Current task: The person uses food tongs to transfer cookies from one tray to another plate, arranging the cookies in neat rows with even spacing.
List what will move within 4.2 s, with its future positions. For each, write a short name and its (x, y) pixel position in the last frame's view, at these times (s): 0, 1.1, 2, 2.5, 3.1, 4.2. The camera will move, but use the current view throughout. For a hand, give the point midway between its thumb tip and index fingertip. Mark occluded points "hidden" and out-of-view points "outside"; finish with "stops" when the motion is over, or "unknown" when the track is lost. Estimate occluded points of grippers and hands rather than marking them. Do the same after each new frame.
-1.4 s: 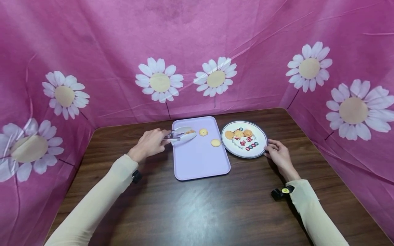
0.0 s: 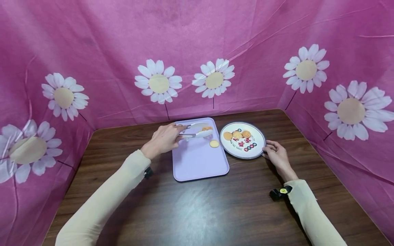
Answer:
white-tipped metal food tongs: (191, 131) (229, 138) (236, 141) (236, 140) (225, 136) (189, 132)
golden-brown cookie: (207, 128) (243, 138) (251, 141) stops
left hand: (189, 133) (226, 141) (235, 142) (234, 143) (223, 137) (187, 134)

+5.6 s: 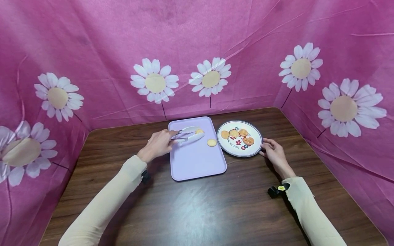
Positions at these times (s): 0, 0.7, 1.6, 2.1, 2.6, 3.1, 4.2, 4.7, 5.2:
white-tipped metal food tongs: (184, 136) (184, 135) (193, 132) (205, 134) (215, 139) (221, 141) (221, 142) (220, 141) (209, 134)
pale yellow round cookie: (199, 132) (199, 131) (210, 128) (221, 131) (232, 138) (237, 140) stops
left hand: (180, 139) (180, 139) (190, 135) (201, 136) (211, 141) (217, 143) (217, 144) (216, 143) (206, 137)

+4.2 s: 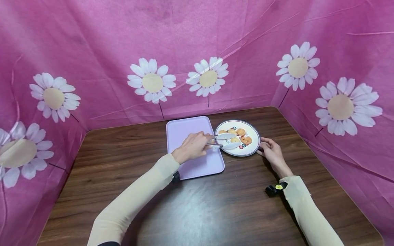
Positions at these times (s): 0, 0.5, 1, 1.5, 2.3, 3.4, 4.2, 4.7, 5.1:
white-tipped metal food tongs: (219, 141) (217, 140) (206, 134) (195, 136) (192, 143) (192, 144) (191, 140) (196, 139) (204, 140)
pale yellow round cookie: (209, 142) (209, 142) (209, 142) (209, 142) (209, 142) (209, 141) (208, 138) (213, 137) (221, 139)
left hand: (215, 144) (214, 143) (204, 136) (192, 139) (188, 145) (189, 146) (188, 142) (193, 141) (201, 141)

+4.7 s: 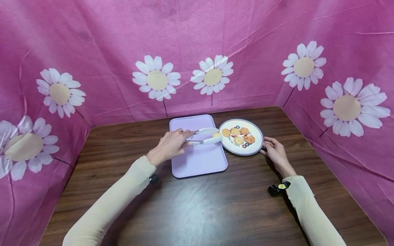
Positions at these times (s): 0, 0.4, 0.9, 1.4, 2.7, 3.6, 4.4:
white-tipped metal food tongs: (200, 137) (208, 138) (213, 139) (214, 139) (216, 138) (208, 130) (162, 137)
pale yellow round cookie: (217, 135) (225, 137) (228, 139) stops
left hand: (197, 139) (204, 139) (208, 142) (209, 142) (210, 141) (206, 131) (159, 139)

